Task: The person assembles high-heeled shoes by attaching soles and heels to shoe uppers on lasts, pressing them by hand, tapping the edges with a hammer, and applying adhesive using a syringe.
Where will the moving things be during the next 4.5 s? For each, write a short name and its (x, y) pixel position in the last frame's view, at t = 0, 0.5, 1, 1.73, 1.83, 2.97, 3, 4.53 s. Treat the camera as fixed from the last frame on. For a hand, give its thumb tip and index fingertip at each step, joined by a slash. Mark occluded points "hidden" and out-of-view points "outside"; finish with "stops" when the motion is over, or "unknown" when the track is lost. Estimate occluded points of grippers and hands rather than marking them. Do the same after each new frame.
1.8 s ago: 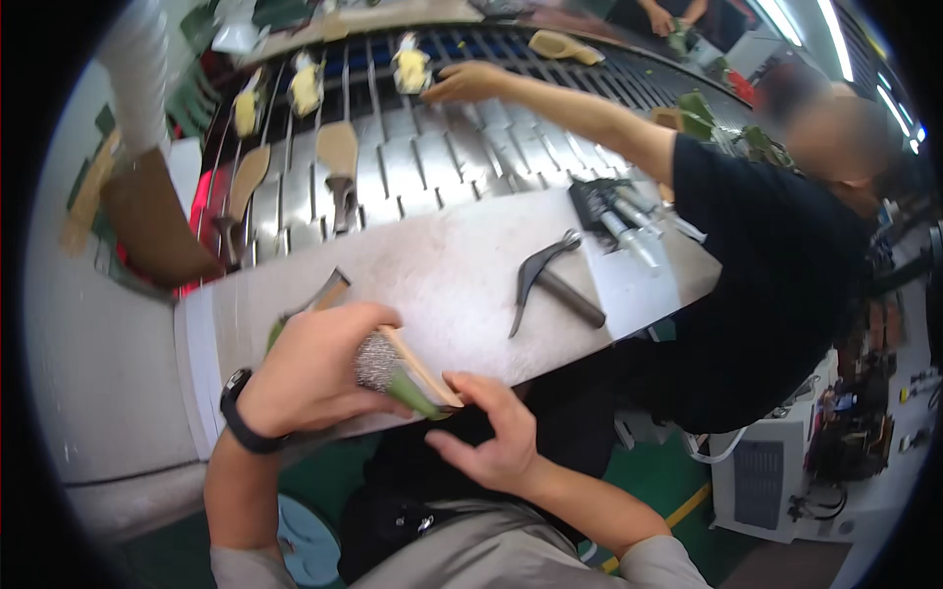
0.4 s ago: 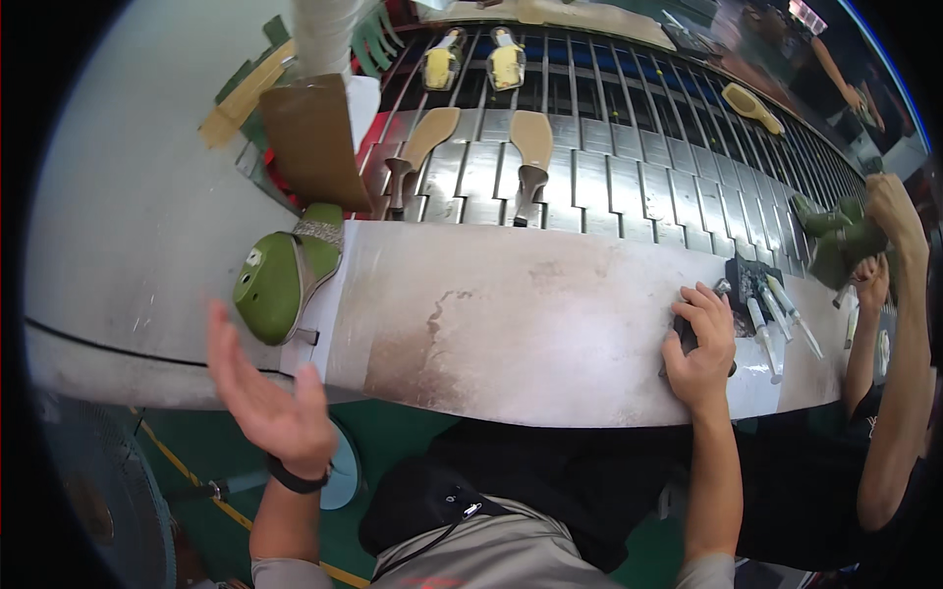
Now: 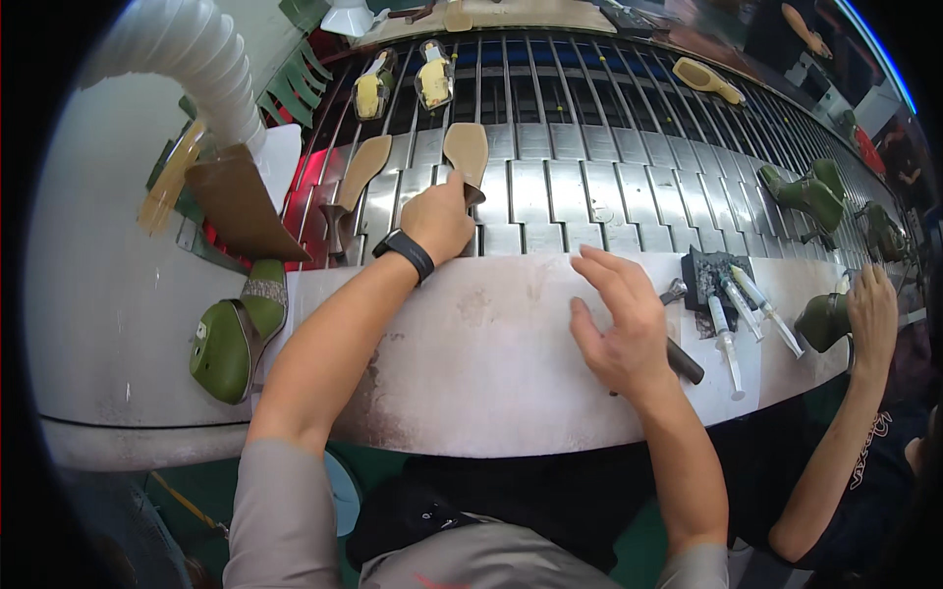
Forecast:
silver shoe upper on green last: (433, 77) (443, 74) (426, 90) (409, 330) (407, 332) (401, 322) (401, 322) (488, 393)
tan sole with metallic heel: (466, 162) (557, 197) (564, 200) (517, 312) (514, 306) (506, 445) (507, 446) (525, 539)
left hand: (468, 214)/(462, 189) (474, 101)/(429, 79) (435, 115)/(396, 86) (386, 389)/(347, 342) (384, 391)/(346, 347) (494, 497)/(488, 510) (492, 498)/(486, 511) (451, 415)/(497, 310)
right hand: (585, 299)/(586, 253) (571, 271)/(580, 217) (558, 266)/(564, 248) (508, 331)/(511, 351) (502, 327)/(511, 345) (515, 488)/(515, 478) (513, 488)/(513, 477) (518, 538)/(491, 514)

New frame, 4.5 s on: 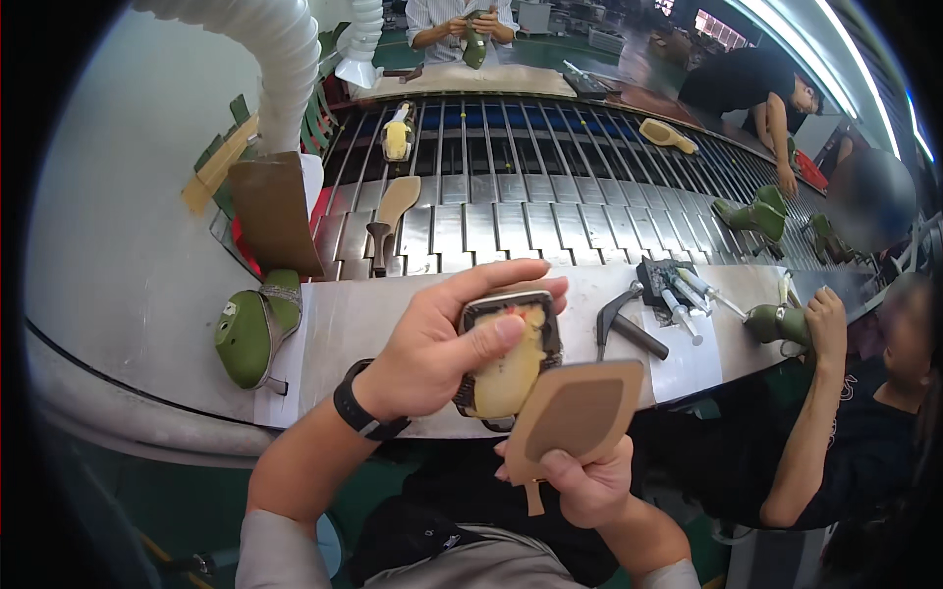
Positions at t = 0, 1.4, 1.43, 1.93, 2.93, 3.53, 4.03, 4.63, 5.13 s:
silver shoe upper on green last: (508, 353) (500, 390) (497, 388) (557, 351) (506, 335) (442, 385) (439, 357) (474, 334) (474, 330)
tan sole with metallic heel: (567, 427) (526, 418) (525, 417) (541, 404) (524, 388) (423, 439) (404, 399) (458, 389) (466, 385)
left hand: (517, 310)/(535, 257) (517, 418)/(553, 333) (519, 423)/(555, 332) (523, 342)/(574, 309) (477, 340)/(510, 279) (397, 393)/(403, 364) (372, 363)/(372, 350) (426, 387)/(435, 362) (445, 379)/(436, 360)
right hand: (555, 449)/(524, 444) (521, 444)/(497, 445) (524, 442)/(498, 442) (547, 420)/(520, 406) (551, 399)/(530, 406) (432, 461)/(451, 461) (422, 405)/(446, 407) (471, 396)/(481, 383) (479, 387)/(490, 373)

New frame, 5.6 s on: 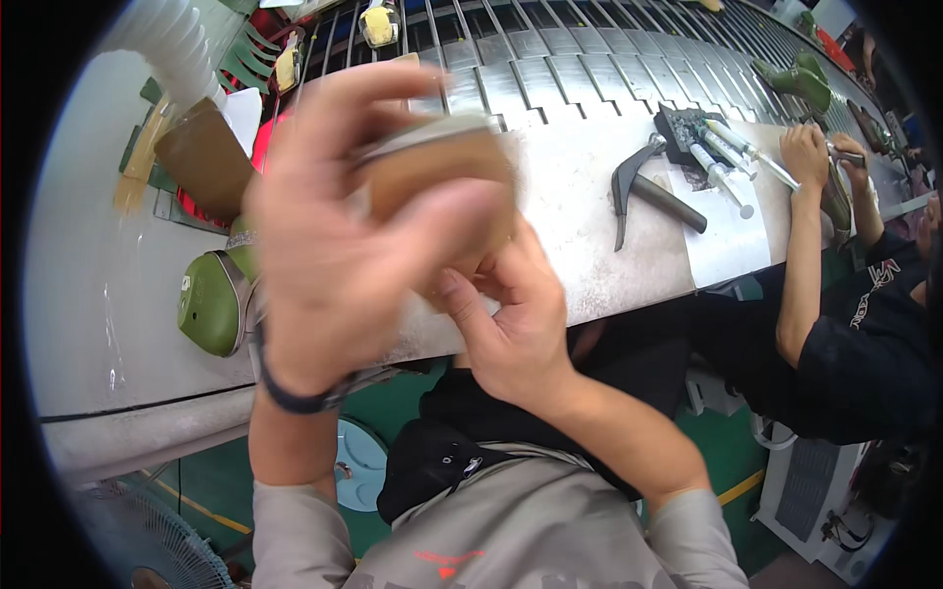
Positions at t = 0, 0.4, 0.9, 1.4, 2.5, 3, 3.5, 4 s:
silver shoe upper on green last: (420, 155) (433, 233) (426, 237) (424, 219) (425, 195) (442, 250) (452, 252) (428, 279)
tan sole with metallic heel: (446, 206) (434, 293) (442, 307) (449, 294) (380, 237) (479, 224) (490, 222) (468, 267)
left hand: (455, 181)/(434, 83) (441, 301)/(416, 269) (440, 314)/(427, 300) (434, 300)/(417, 288) (417, 289)/(392, 259) (423, 140)/(425, 130) (432, 144)/(434, 131) (467, 195)/(475, 176)
right hand: (421, 277)/(438, 265) (549, 279)/(556, 235) (495, 297)/(480, 244) (492, 280)/(499, 239) (451, 266)/(483, 212) (506, 264)/(504, 232) (487, 290)/(503, 229) (467, 271)/(456, 183)

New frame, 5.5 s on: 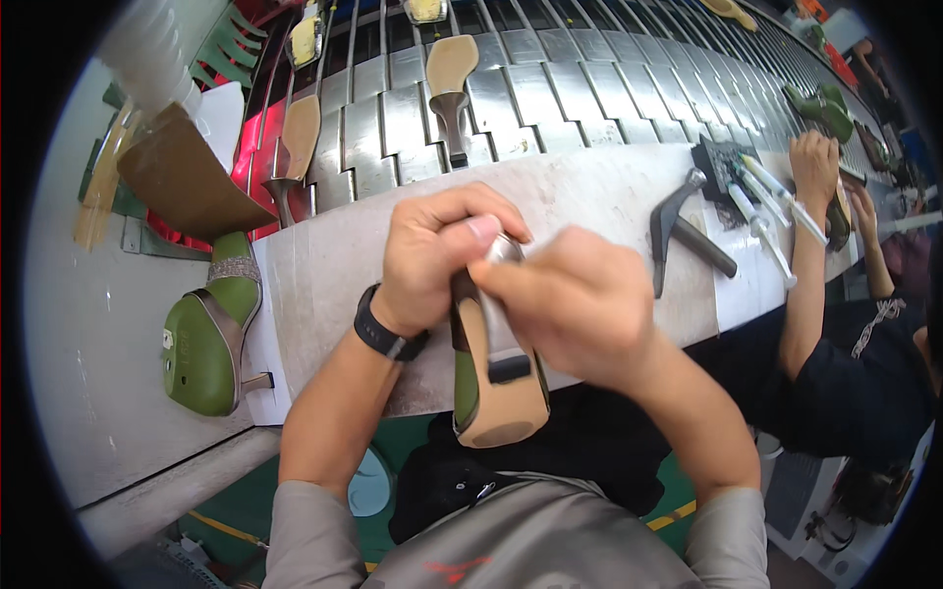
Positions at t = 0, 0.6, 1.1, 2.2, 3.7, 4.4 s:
silver shoe upper on green last: (471, 339) (516, 335) (515, 342) (501, 356) (509, 351) (506, 319)
tan sole with metallic heel: (504, 361) (560, 322) (562, 319) (551, 339) (556, 334) (501, 368)
left hand: (484, 222)/(518, 229) (545, 183)/(552, 208) (560, 206)/(564, 203) (559, 297)/(551, 214) (567, 279)/(557, 214) (500, 398)/(468, 319)
right hand: (509, 284)/(491, 262) (561, 254)/(605, 271) (576, 304)/(594, 288) (544, 316)/(544, 289) (537, 345)/(537, 284) (540, 367)/(541, 280)

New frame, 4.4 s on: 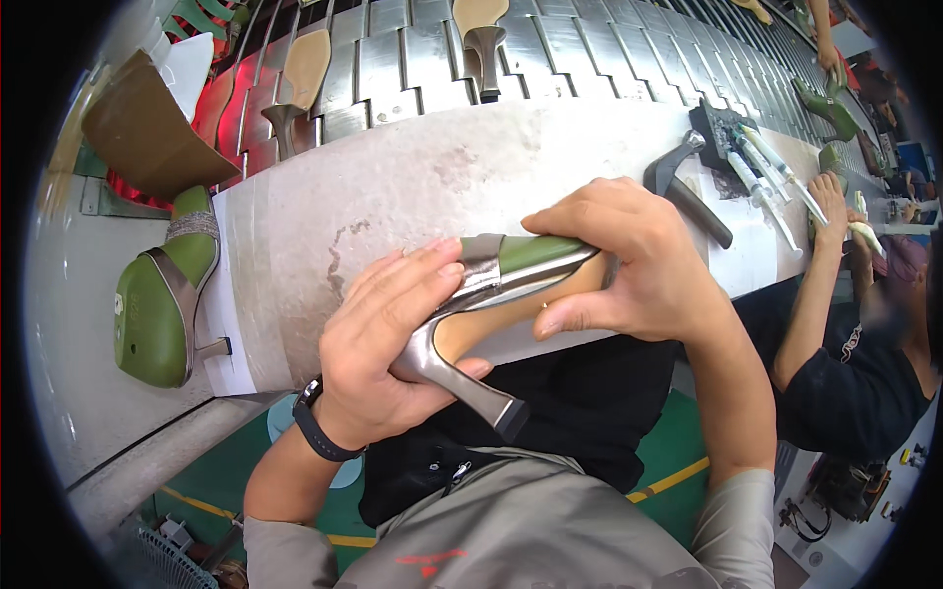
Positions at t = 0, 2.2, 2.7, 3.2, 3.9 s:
silver shoe upper on green last: (501, 265) (512, 276) (544, 269) (540, 266) (548, 272)
tan sole with metallic heel: (494, 321) (504, 350) (538, 334) (541, 321) (542, 320)
cobbler's hammer: (678, 184) (678, 184) (675, 188) (667, 383) (577, 431)
left hand: (491, 357)/(459, 263) (512, 327)/(508, 225) (526, 325)/(512, 232) (512, 330)/(528, 213) (516, 354)/(535, 225)
right hand: (537, 321)/(541, 224) (569, 312)/(540, 231) (672, 218)/(686, 167) (616, 352)/(644, 307) (518, 425)/(526, 380)

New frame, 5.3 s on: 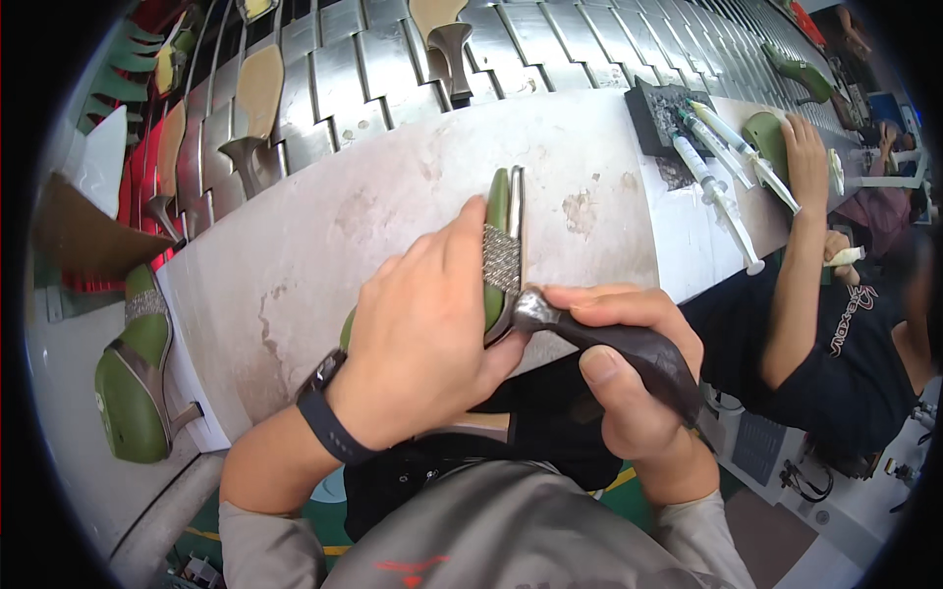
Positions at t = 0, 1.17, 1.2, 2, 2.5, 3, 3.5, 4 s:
silver shoe upper on green last: (486, 294) (463, 358) (456, 361) (353, 359) (349, 356) (351, 359) (359, 355) (373, 354)
tan sole with metallic heel: (505, 331) (498, 359) (492, 363) (393, 331) (390, 334) (393, 337) (398, 332) (426, 329)
cobbler's hammer: (626, 350) hidden hidden (522, 494) (488, 516) (481, 569) (494, 544) (503, 410)
left hand: (512, 328)/(475, 194) (524, 360)/(517, 186) (531, 362)/(526, 192) (429, 419)/(407, 414) (424, 426)/(412, 425) (426, 420)/(414, 419) (431, 431)/(421, 427) (450, 457)/(442, 451)
right hand: (585, 358)/(587, 307) outside outside (512, 467)/(500, 432) (474, 494)/(460, 455) (462, 538)/(447, 518) (478, 532)/(483, 494) (482, 426)/(469, 391)

